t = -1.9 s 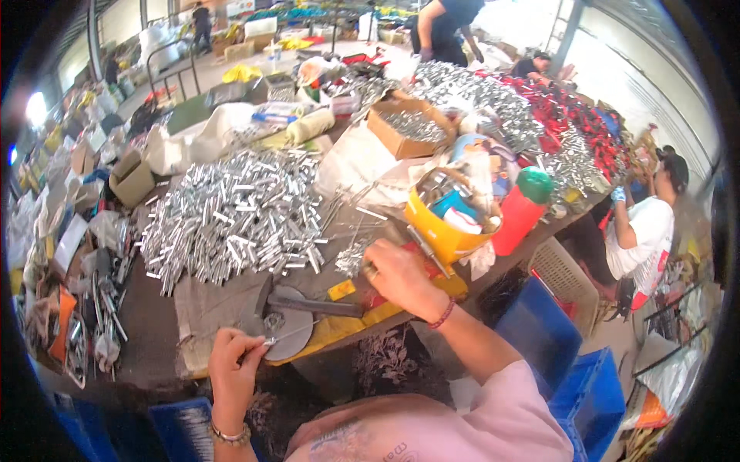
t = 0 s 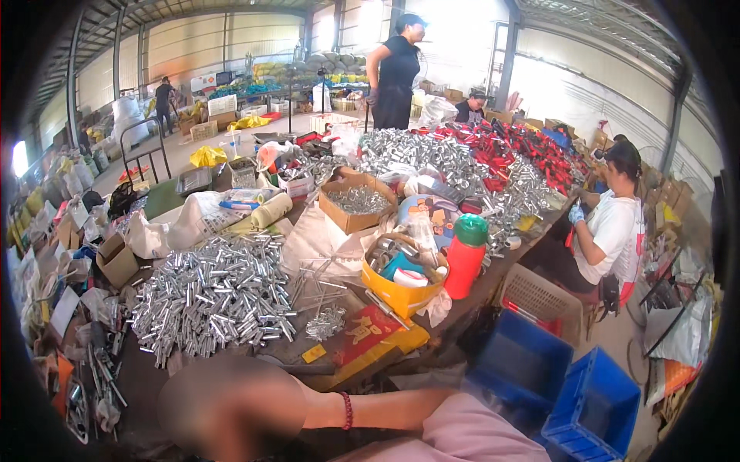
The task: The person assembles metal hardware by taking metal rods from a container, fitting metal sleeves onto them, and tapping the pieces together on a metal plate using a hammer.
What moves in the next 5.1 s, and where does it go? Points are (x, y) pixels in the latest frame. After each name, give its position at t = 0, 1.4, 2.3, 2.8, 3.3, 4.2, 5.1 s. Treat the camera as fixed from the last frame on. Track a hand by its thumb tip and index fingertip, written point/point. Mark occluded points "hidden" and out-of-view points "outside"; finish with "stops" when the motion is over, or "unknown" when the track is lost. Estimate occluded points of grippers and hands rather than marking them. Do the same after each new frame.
hammer with dark handle: hidden (260, 365) (276, 372) (274, 373) (278, 365) stops
metal rod with sleeve: hidden (257, 403) (270, 394) (270, 395) (270, 406) (224, 453) hidden
left hand: (249, 408)/(244, 408) (250, 410)/(248, 408) (258, 407)/(253, 400) (257, 408)/(253, 400) (257, 411)/(252, 402) (216, 451)/(192, 440) outside
right hand: (258, 406)/(243, 393) (290, 373)/(277, 363) (304, 388)/(282, 377) (304, 387)/(277, 370) (307, 410)/(305, 405) (297, 406)/(288, 398) (301, 396)/(297, 395)

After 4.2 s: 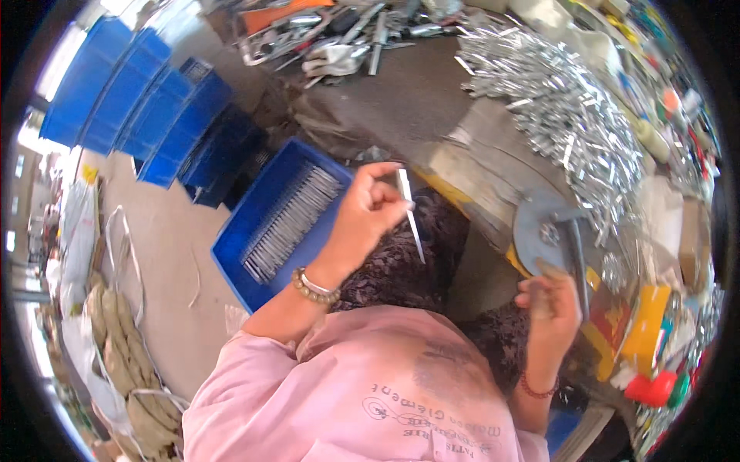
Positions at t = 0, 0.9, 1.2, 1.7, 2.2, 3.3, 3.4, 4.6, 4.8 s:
silver metal sleeve: hidden hidden hidden hidden (510, 199) (517, 234) stops
left hand: (408, 206)/(397, 169) (303, 168)/(296, 170) (301, 92)/(309, 97) (511, 125)/(512, 110) (495, 198)/(506, 184) (507, 233)/(514, 224) (506, 233)/(513, 224) (511, 235)/(518, 227) (504, 230)/(518, 223)
right hand: (532, 284)/(535, 267) (539, 280)/(537, 274) (521, 278)/(522, 275) (511, 275)/(518, 266) (618, 262)/(617, 256) (549, 273)/(551, 271) (547, 272)/(549, 270) (603, 286)/(607, 277) (599, 264)/(600, 259)

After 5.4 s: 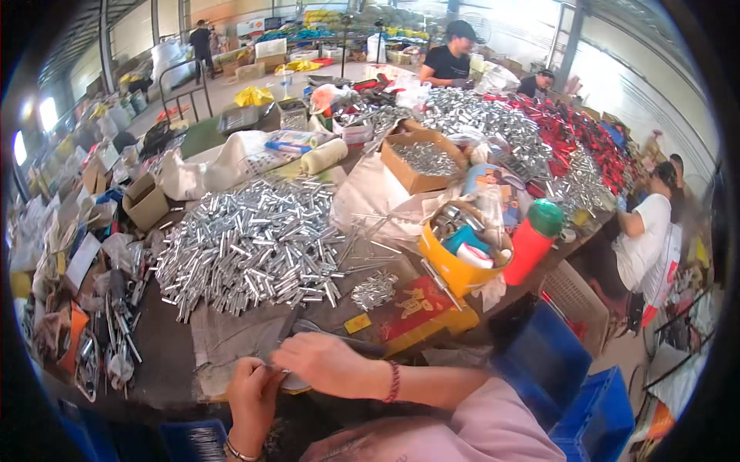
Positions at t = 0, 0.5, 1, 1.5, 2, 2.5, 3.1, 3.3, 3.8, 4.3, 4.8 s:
hammer with dark handle: (320, 331) (320, 331) (320, 331) (321, 335) (309, 355) (328, 330) stops
silver metal sleeve: (277, 370) (278, 371) (279, 373) (293, 362) (290, 367) (293, 373) (287, 379) (255, 385) (214, 451) hidden hidden
thin metal rod: hidden hidden hidden (322, 359) (302, 362) (314, 377) (310, 402) (285, 417) hidden hidden hidden
left hand: (284, 377)/(277, 371) (280, 377)/(276, 370) (274, 379)/(275, 373) (285, 370)/(281, 361) (285, 373)/(283, 364) (285, 376)/(281, 363) (297, 395)/(270, 370) (263, 402)/(238, 383) (209, 444)/(202, 445) (199, 437)/(195, 439) (169, 345)/(159, 336)
right hand: (295, 369)/(282, 361) (288, 378)/(270, 359) (297, 380)/(285, 369) (343, 350)/(326, 331) (336, 369)/(312, 354) (341, 384)/(333, 372) (329, 421)/(317, 409) (329, 401)/(319, 390) (331, 356)/(327, 344) (335, 359)/(331, 351) (323, 374)/(315, 370)

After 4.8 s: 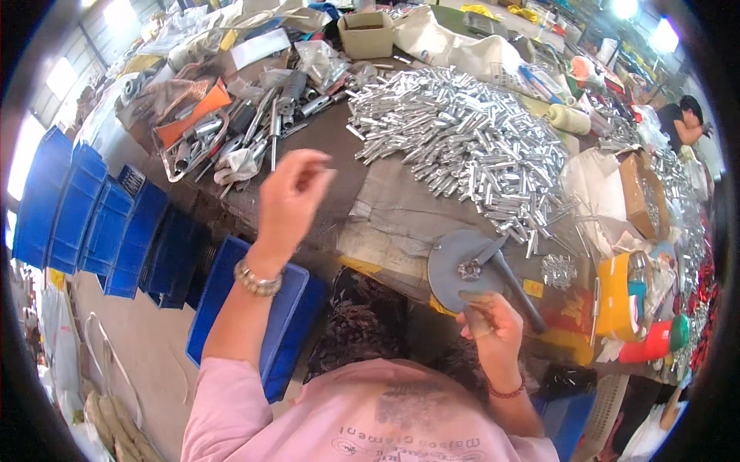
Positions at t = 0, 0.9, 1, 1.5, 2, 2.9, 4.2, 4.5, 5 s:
silver metal sleeve: hidden hidden (443, 251) (440, 273) (450, 279) (446, 285) (443, 284) (441, 284) (437, 284)
left hand: (328, 175)/(323, 159) (421, 225)/(438, 211) (420, 260)/(443, 253) (432, 278)/(438, 269) (440, 283)/(442, 274) (431, 287)/(438, 279) (431, 289)/(437, 279) (432, 284)/(435, 276) (427, 287)/(428, 280)
right hand: (468, 310)/(463, 300) (556, 266)/(554, 261) (555, 252)/(554, 251) (548, 249)/(548, 240) (493, 305)/(491, 304) (475, 296)/(475, 296) (552, 291)/(549, 286) (542, 293)/(545, 288) (508, 275)/(513, 264)

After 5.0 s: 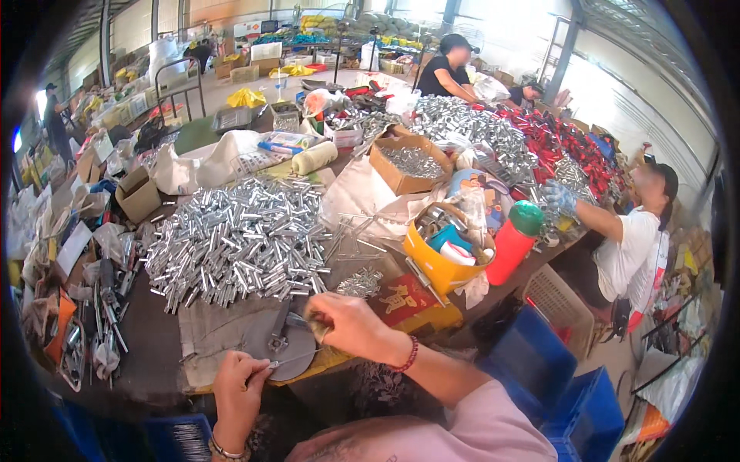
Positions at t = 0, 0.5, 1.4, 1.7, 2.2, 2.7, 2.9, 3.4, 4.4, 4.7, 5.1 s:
hammer with dark handle: (297, 321) (297, 321) (297, 321) (297, 321) (299, 316) (297, 348) (296, 356) (302, 321) stops
silver metal sleeve: (273, 365) (271, 365) hidden hidden (276, 359) (277, 361) (275, 360) (277, 359) (222, 386) (198, 447) hidden
thin metal rod: (298, 357) hidden hidden hidden hidden (299, 355) (299, 356) (298, 358) (252, 414) (217, 450) hidden
left hand: (269, 372)/(263, 367) (267, 373)/(261, 367) (265, 374)/(260, 368) (265, 372)/(260, 366) (269, 366)/(267, 359) (269, 369)/(267, 360) (271, 368)/(268, 360) (271, 368)/(268, 359) (234, 401)/(208, 383) (199, 447)/(188, 447) (186, 441)/(179, 444)
right hand: (316, 322)/(311, 312) (287, 361)/(278, 352) (277, 368)/(268, 357) (275, 372)/(265, 359) (332, 339)/(321, 329) (334, 357)/(309, 341) (325, 366)/(305, 360) (323, 357)/(312, 347) (317, 373)/(306, 355) (318, 353)/(312, 338) (321, 351)/(315, 338)

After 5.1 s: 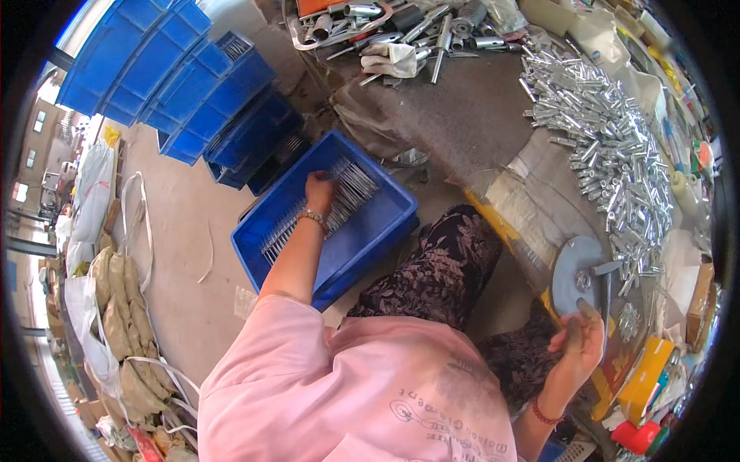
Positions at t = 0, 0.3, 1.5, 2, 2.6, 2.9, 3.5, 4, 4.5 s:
silver metal sleeve: hidden hidden (558, 241) (556, 269) (553, 275) (554, 276) (552, 277) (554, 278) (546, 273)
thin metal rod: hidden hidden hidden (628, 320) (567, 291) stops
left hand: (334, 179)/(324, 173) (329, 159)/(320, 160) (540, 240)/(566, 228) (546, 272)/(558, 263) (545, 277)/(553, 267) (543, 275)/(554, 268) (543, 278)/(552, 270) (545, 274)/(554, 269) (537, 272)/(547, 265)
right hand: (574, 319)/(580, 303) (559, 320)/(563, 308) (637, 306)/(639, 300) (625, 311)/(630, 306) (574, 310)/(578, 305) (574, 308)/(578, 306) (574, 309)/(577, 307) (612, 324)/(615, 319) (612, 307)/(612, 305)

